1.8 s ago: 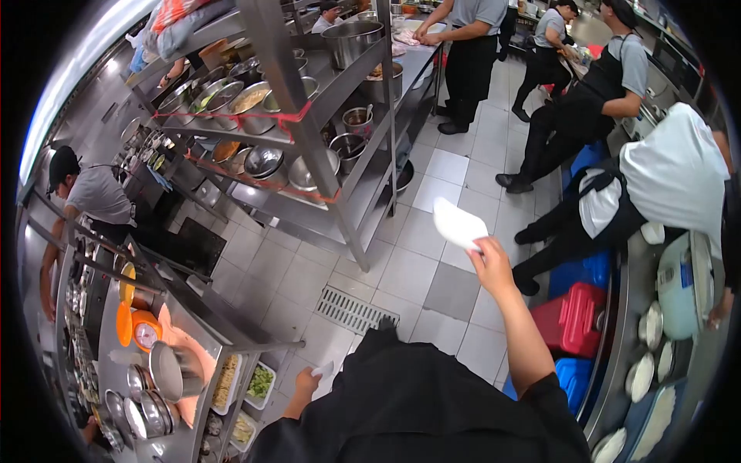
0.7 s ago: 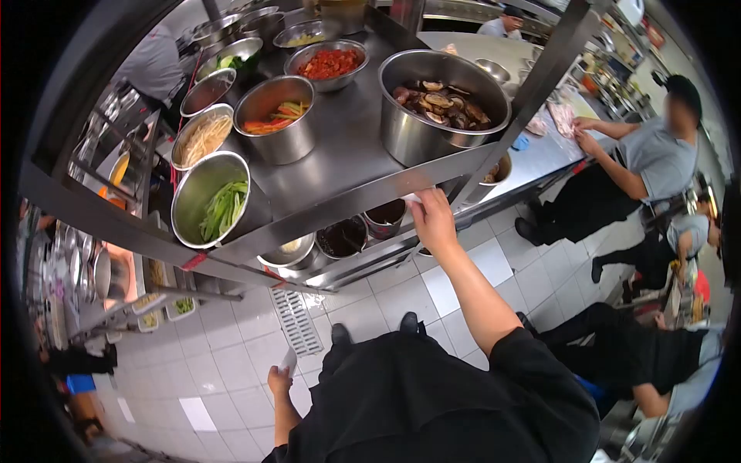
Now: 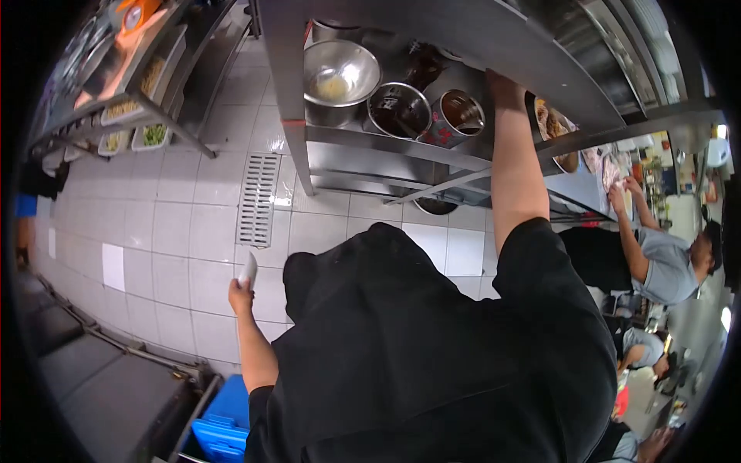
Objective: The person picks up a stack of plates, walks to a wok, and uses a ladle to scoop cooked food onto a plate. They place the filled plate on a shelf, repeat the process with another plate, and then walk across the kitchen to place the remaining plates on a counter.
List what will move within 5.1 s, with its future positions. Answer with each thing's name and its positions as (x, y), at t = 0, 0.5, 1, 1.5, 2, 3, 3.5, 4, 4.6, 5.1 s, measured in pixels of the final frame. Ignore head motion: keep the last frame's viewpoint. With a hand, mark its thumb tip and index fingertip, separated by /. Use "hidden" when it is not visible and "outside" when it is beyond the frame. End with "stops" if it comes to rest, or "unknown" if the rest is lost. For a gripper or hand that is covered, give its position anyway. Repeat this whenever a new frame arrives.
white shallow plate: (476, 56) (457, 34) (457, 36) (456, 47) hidden hidden hidden hidden hidden hidden
white shallow plate: (249, 271) (280, 301) (285, 309) (279, 312) (242, 301) (151, 82) (180, 13) outside outside outside
left hand: (249, 275)/(244, 281) (280, 304)/(278, 309) (285, 312)/(284, 316) (280, 315)/(280, 320) (241, 307)/(239, 311) (123, 97)/(127, 98) (169, 7)/(171, 14) outside outside outside
right hand: (512, 50)/(503, 39) (486, 27)/(480, 20) (475, 35)/(470, 35) (472, 41)/(477, 45) (486, 76)/(494, 65) (172, 84)/(191, 59) (182, 14)/(206, 8) outside outside outside

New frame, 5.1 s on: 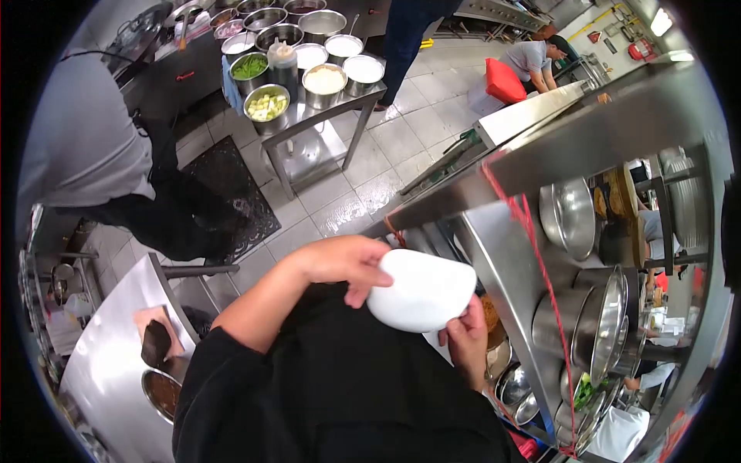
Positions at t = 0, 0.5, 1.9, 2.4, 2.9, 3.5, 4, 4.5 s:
white shallow plate: (421, 289) (342, 158) (532, 158) (528, 159) (527, 156) (525, 157) (526, 166) (522, 159)
left hand: (390, 278)/(391, 278) (301, 136)/(308, 137) (528, 156)/(527, 167) (521, 150)/(523, 167) (524, 147)/(515, 164) (514, 146)/(504, 163) (515, 138)/(507, 151) (512, 129)/(509, 145)
right hand: (451, 315)/(456, 286) (372, 191)/(381, 169) (431, 180)/(423, 184) (430, 180)/(423, 184) (430, 182)/(422, 187) (430, 180)/(423, 184) (430, 182)/(421, 185) (424, 197)/(421, 194)

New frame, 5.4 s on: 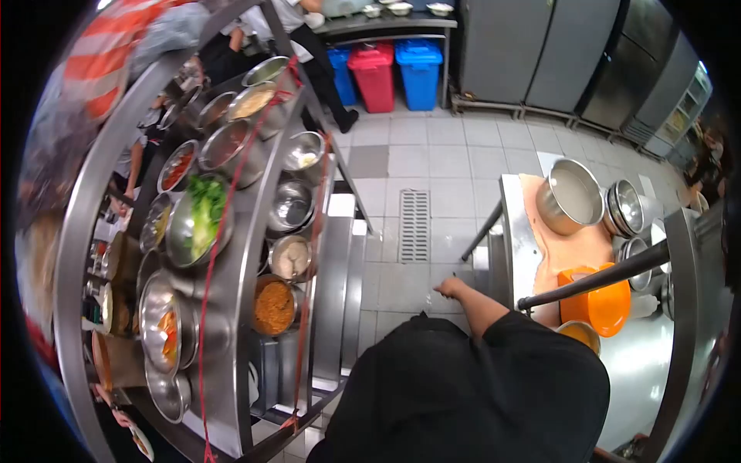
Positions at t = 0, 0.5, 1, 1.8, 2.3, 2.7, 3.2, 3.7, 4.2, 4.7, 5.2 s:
left hand: (281, 411)/(289, 410) (326, 310)/(331, 318) (410, 157)/(409, 165) (477, 111)/(473, 116) (521, 88)/(516, 91) (551, 91)/(546, 93) (573, 92)/(569, 94) (607, 98)/(604, 99) (626, 109)/(623, 110) (630, 107)/(628, 108) (655, 126)/(653, 125)
right hand: (431, 288)/(442, 293) (423, 203)/(423, 203) (478, 169)/(477, 173) (536, 138)/(534, 142) (546, 148)/(541, 149) (570, 130)/(565, 132) (626, 125)/(624, 127) (614, 140)/(612, 139) (658, 104)/(656, 105) (672, 111)/(670, 113) (670, 162)/(669, 162)

